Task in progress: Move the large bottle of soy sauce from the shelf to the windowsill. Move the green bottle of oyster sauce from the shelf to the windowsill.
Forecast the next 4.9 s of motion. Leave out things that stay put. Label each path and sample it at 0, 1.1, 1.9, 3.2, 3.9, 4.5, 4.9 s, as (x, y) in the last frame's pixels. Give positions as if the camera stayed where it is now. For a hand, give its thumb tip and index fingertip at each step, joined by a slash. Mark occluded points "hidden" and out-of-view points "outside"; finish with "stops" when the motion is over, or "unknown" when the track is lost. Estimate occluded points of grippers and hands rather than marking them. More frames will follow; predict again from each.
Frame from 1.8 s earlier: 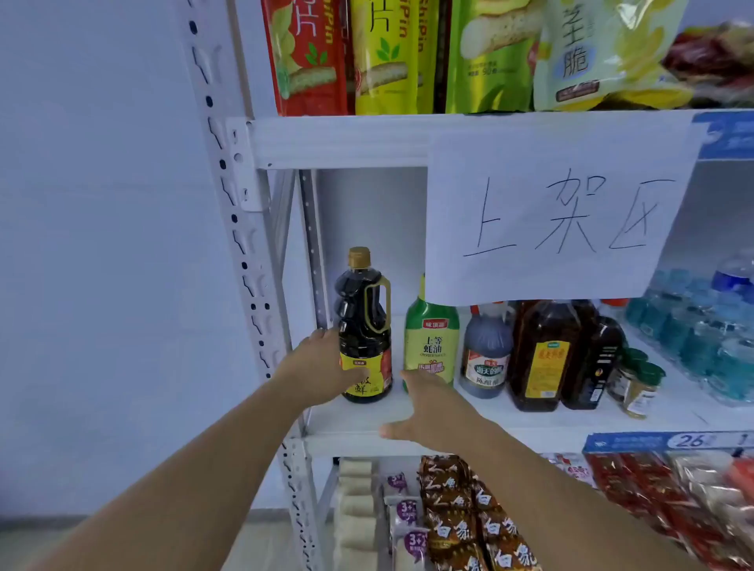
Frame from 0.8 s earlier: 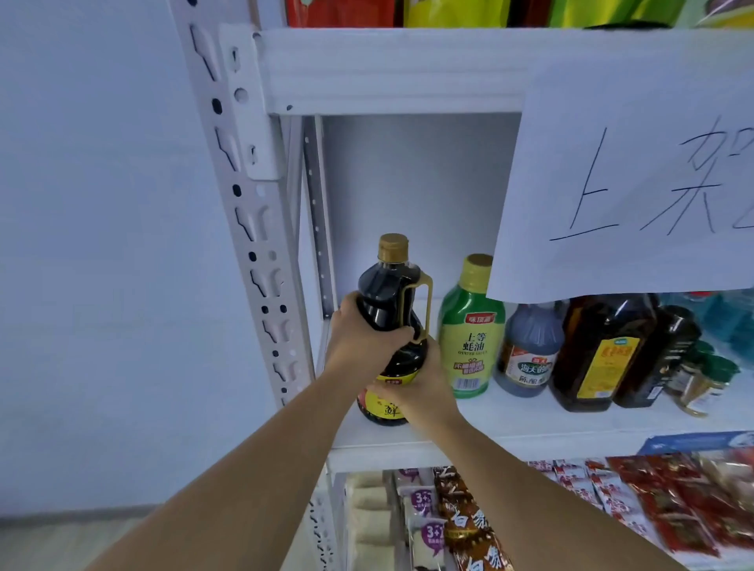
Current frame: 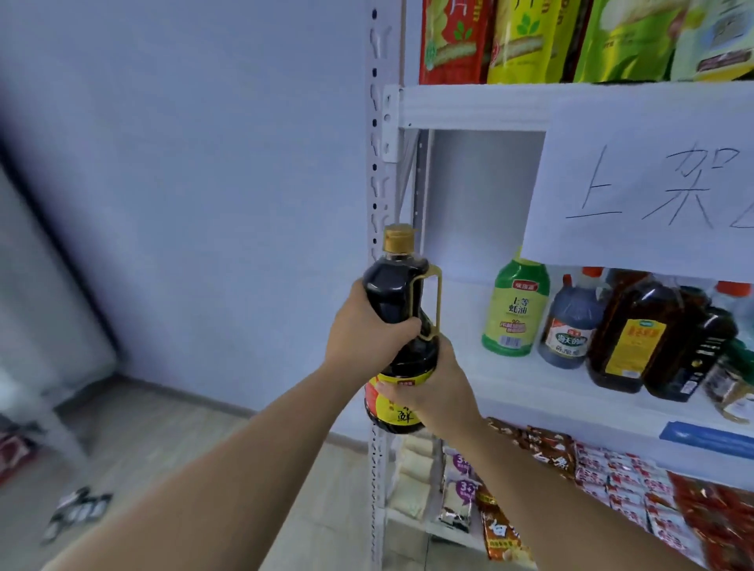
large dark soy sauce bottle with gold cap: (401, 333) outside outside outside outside stops
left hand: (417, 323)/(383, 275) outside outside outside outside outside outside
right hand: (379, 386)/(415, 338) outside outside outside outside outside outside

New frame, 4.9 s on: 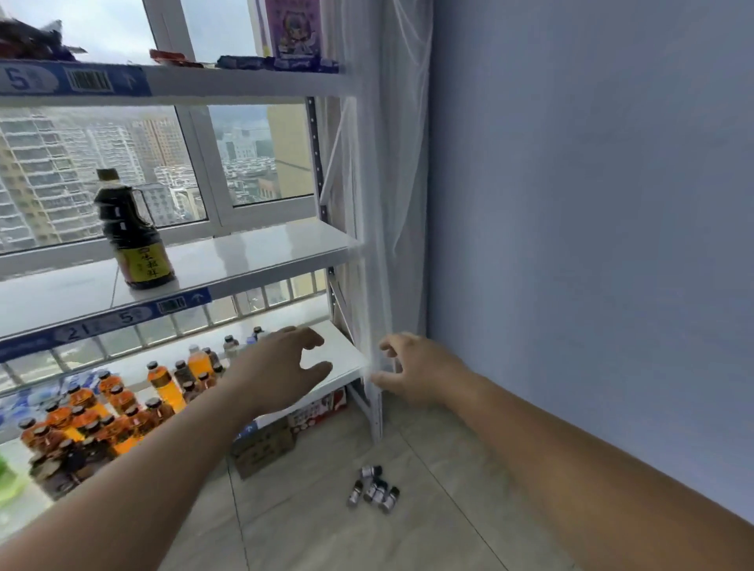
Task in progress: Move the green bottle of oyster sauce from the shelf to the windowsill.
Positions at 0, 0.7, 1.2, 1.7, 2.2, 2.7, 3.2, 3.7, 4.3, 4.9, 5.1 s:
green oyster sauce bottle with yellow cap: hidden hidden hidden hidden hidden hidden hidden hidden outside (386, 370) (338, 315)
left hand: (333, 356)/(325, 331) outside unknown
right hand: (368, 372)/(381, 341) outside unknown

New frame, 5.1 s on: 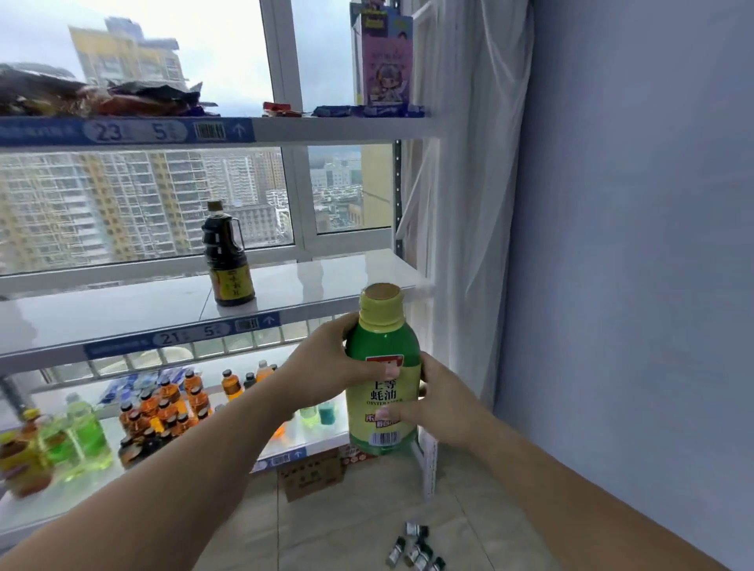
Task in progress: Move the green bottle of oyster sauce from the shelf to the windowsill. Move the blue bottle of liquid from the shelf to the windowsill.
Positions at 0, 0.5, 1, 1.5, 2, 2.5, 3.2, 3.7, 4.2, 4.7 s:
green oyster sauce bottle with yellow cap: (383, 372) (315, 297) (279, 256) (276, 261) stops
left hand: (395, 371)/(390, 327) (322, 285)/(316, 261) (280, 244)/(275, 226) (275, 246)/(271, 231) (275, 244)/(268, 230) (272, 247)/(261, 237) (287, 288)/(285, 293) (282, 325)/(283, 326) (309, 402)/(312, 391) outside
right hand: (379, 415)/(391, 363) (314, 322)/(319, 294) (276, 273)/(284, 257) (277, 276)/(281, 261) (272, 273)/(278, 260) (279, 277)/(297, 269) (305, 316)/(315, 312) (306, 354)/(322, 340) (340, 450)/(365, 414) outside

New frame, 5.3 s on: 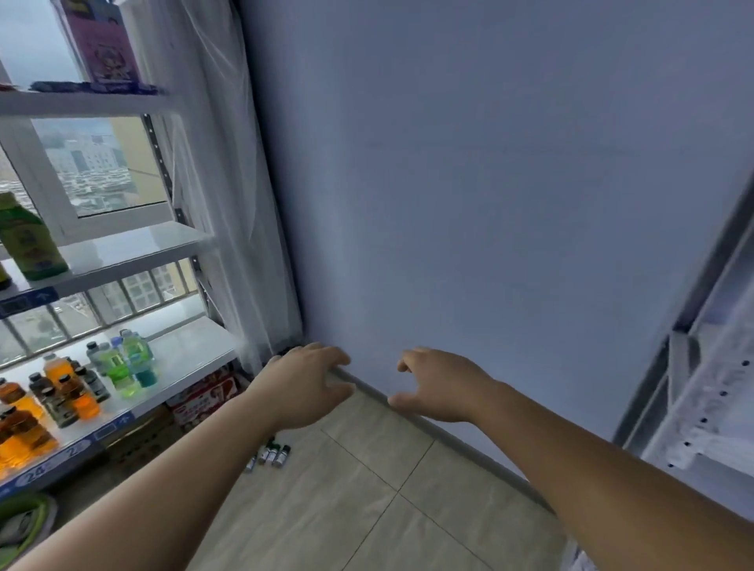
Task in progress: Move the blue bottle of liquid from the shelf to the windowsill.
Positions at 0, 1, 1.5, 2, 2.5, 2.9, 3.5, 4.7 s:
blue-gray bottle with red cap and handle: hidden outside outside outside outside outside outside (309, 350)
left hand: (355, 379)/(350, 354) outside outside outside outside outside outside (306, 311)/(301, 293)
right hand: (389, 394)/(400, 364) outside outside outside outside outside outside (301, 390)/(310, 346)

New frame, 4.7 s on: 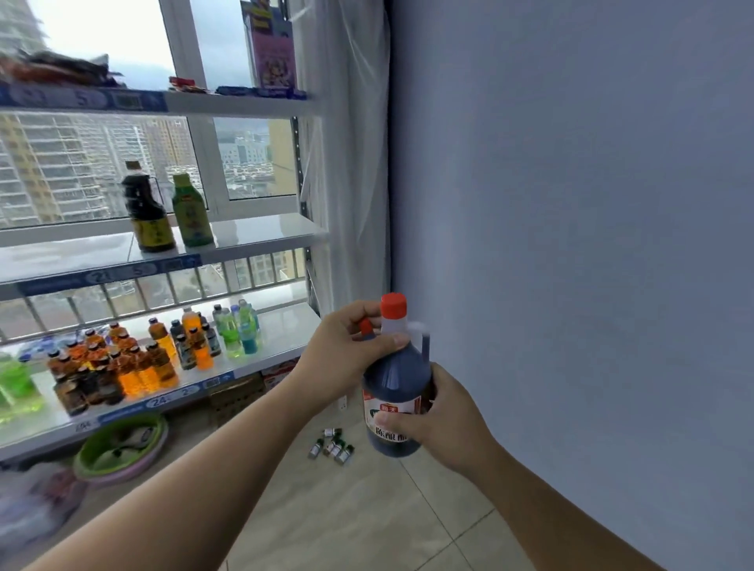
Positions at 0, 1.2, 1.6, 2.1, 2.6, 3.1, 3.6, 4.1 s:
blue-gray bottle with red cap and handle: (396, 379) (250, 251) (226, 230) (227, 210) (229, 209) (224, 209) (229, 208) (230, 212)
left hand: (402, 337)/(400, 314) (249, 230)/(247, 221) (226, 214)/(223, 206) (227, 194)/(222, 188) (229, 194)/(225, 189) (225, 196)/(220, 189) (226, 213)/(219, 201) (203, 230)/(203, 228)
right hand: (379, 420)/(397, 372) (242, 273)/(256, 254) (219, 247)/(232, 233) (225, 228)/(233, 217) (228, 224)/(230, 215) (224, 225)/(225, 215) (228, 222)/(229, 213) (229, 223)/(231, 213)

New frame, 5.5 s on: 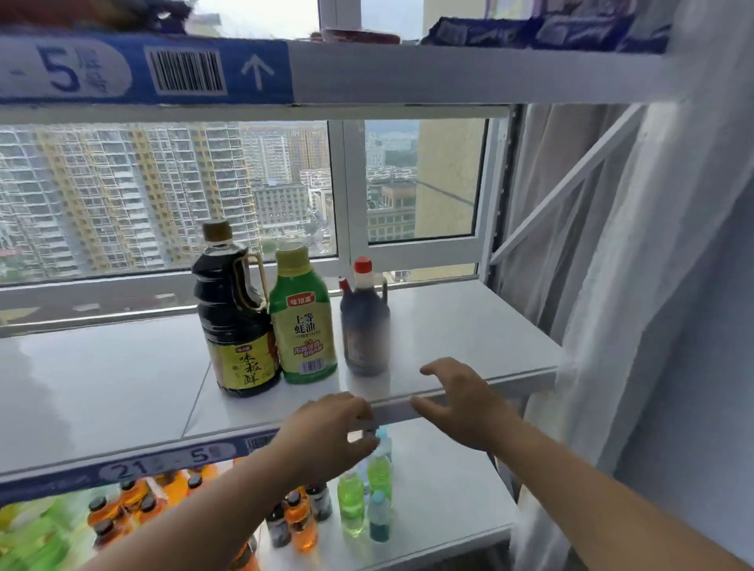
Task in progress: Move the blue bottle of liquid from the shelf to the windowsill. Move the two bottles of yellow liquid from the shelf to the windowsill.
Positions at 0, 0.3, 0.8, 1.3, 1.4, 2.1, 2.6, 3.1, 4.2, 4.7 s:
left hand: (379, 434)/(374, 415) (414, 521)/(411, 480) outside unknown
right hand: (412, 398)/(423, 369) (465, 478)/(475, 450) outside unknown

